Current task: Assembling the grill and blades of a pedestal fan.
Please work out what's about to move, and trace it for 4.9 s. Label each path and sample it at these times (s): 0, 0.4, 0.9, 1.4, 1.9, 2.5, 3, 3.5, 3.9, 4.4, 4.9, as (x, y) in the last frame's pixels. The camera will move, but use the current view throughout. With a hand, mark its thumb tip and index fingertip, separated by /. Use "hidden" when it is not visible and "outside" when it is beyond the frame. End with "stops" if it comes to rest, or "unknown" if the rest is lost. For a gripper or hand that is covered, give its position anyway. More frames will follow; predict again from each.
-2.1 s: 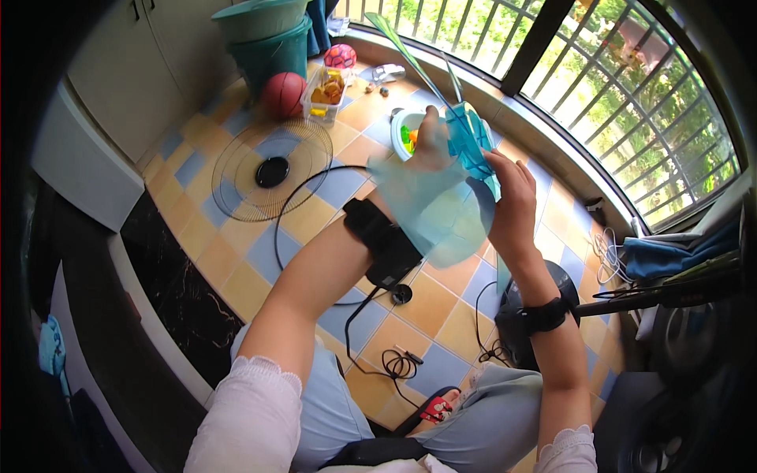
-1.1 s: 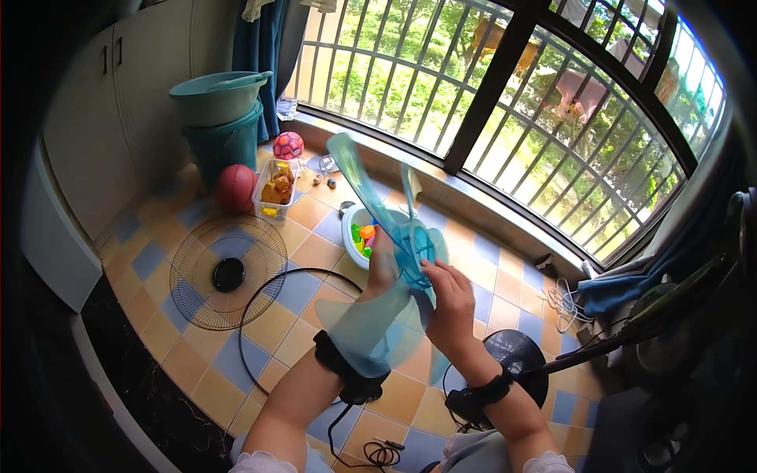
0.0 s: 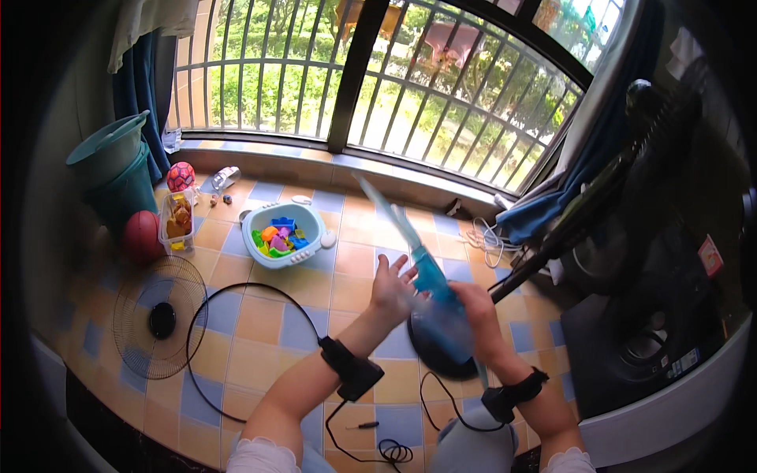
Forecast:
translucent blue fan blade: (431, 281) (526, 319) (587, 349) (650, 344) (673, 327) (705, 235) (710, 238) (717, 279) (667, 280) (668, 281) (673, 278)
left hand: (383, 256)/(409, 258) (418, 446)/(419, 446) (412, 433)/(417, 432) (524, 322)/(541, 316) (470, 321)/(480, 323) (520, 191)/(507, 175) (563, 147)/(543, 135) (588, 152)/(575, 152) (496, 175)/(487, 177) (461, 200)/(450, 196) (547, 156)/(526, 138)
right hand: (446, 309)/(449, 286) (537, 349)/(534, 331) (597, 375)/(596, 354) (658, 395)/(662, 378) (690, 361)/(695, 352) (693, 252)/(700, 246) (699, 254)/(703, 245) (702, 301)/(717, 296) (679, 292)/(689, 283) (671, 291)/(679, 282) (668, 305)/(676, 295)

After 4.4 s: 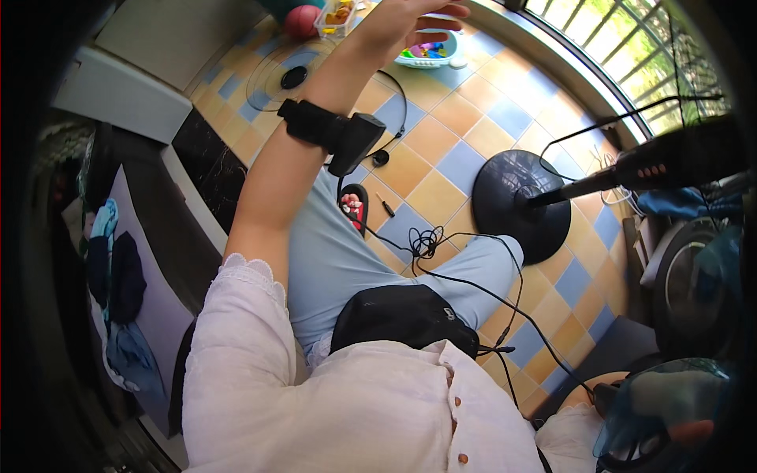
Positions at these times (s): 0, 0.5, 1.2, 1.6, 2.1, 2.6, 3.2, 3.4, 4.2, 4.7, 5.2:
black pedestal fan with rear grill: (686, 154) (686, 154) (686, 154) (686, 154) (686, 154) (686, 154) (686, 154) (704, 157) (709, 171) (714, 145) (722, 154)
left hand: outside (596, 4)/outside unknown
right hand: (687, 407)/(699, 413) (671, 415)/(683, 422) unknown

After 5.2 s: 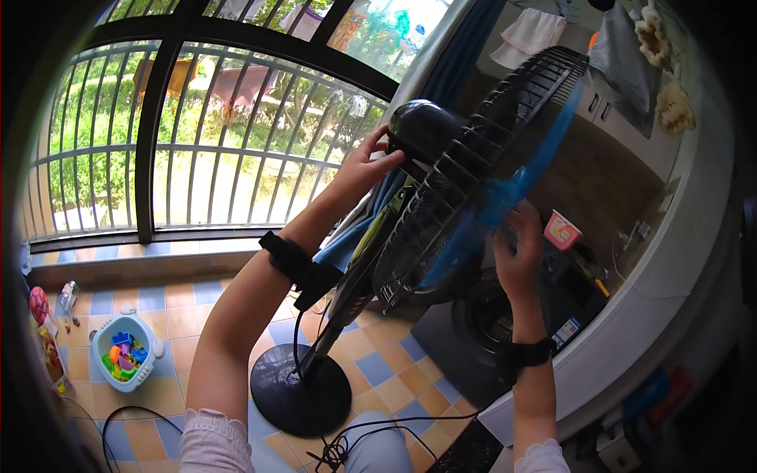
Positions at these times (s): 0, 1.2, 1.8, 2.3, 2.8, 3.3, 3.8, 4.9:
translucent blue fan blade: (503, 196) (478, 174) stops
small black blade locking cap: hidden hidden hidden hidden (225, 472) (246, 433) (298, 412) (503, 194)
black pedestal fan with rear grill: (381, 236) (355, 269) (355, 269) (355, 269) (355, 269) (355, 269) (355, 269) (352, 238)
left hand: (400, 151)/(388, 127) (286, 265)/(280, 255) (192, 412)/(195, 411) (212, 403)/(219, 403) (196, 421)/(200, 417) (213, 400)/(216, 398) (290, 393)/(306, 391) (358, 259)/(365, 247)
right hand: (495, 229)/(510, 206) (465, 294)/(472, 278) (276, 451)/(272, 441) outside outside (242, 426)/(242, 425) (318, 410)/(301, 396) (509, 211)/(519, 183)

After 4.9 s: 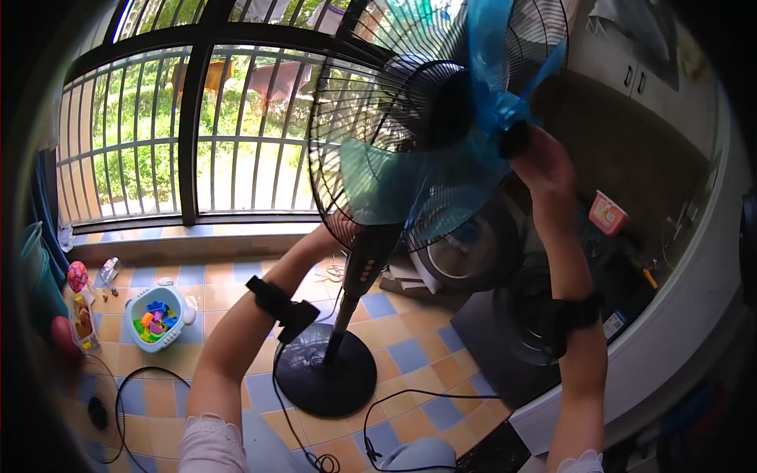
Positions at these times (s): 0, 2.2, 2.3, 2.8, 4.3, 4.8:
small black blade locking cap: (513, 141) (504, 136) (507, 134) (510, 137) (502, 133) (491, 129)
left hand: (376, 221)/(385, 211) (351, 195)/(361, 181) (347, 192)/(359, 179) (350, 196)/(360, 184) (346, 186)/(357, 175) (351, 202)/(346, 198)
right hand: (522, 158)/(531, 129) (496, 157)/(513, 127) (502, 154)/(521, 126) (497, 157)/(515, 134) (488, 146)/(519, 122) (483, 148)/(505, 121)

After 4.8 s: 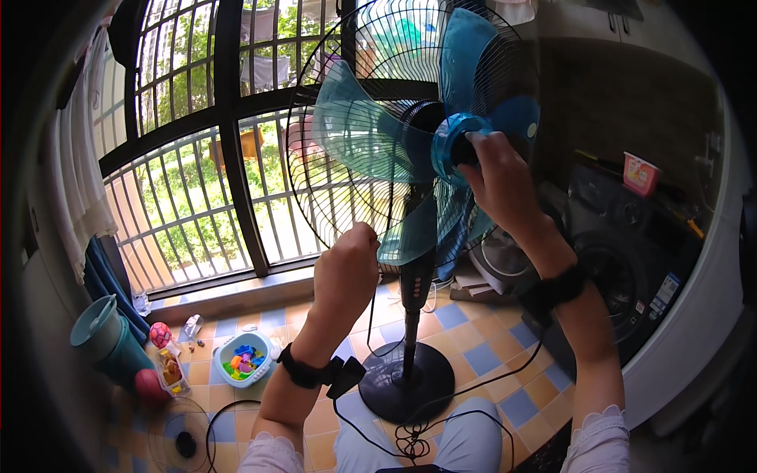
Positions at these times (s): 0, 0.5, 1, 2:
left hand: (374, 243)/(370, 240) (370, 241)/(367, 238) (368, 244)/(365, 239) (360, 237)/(359, 229)

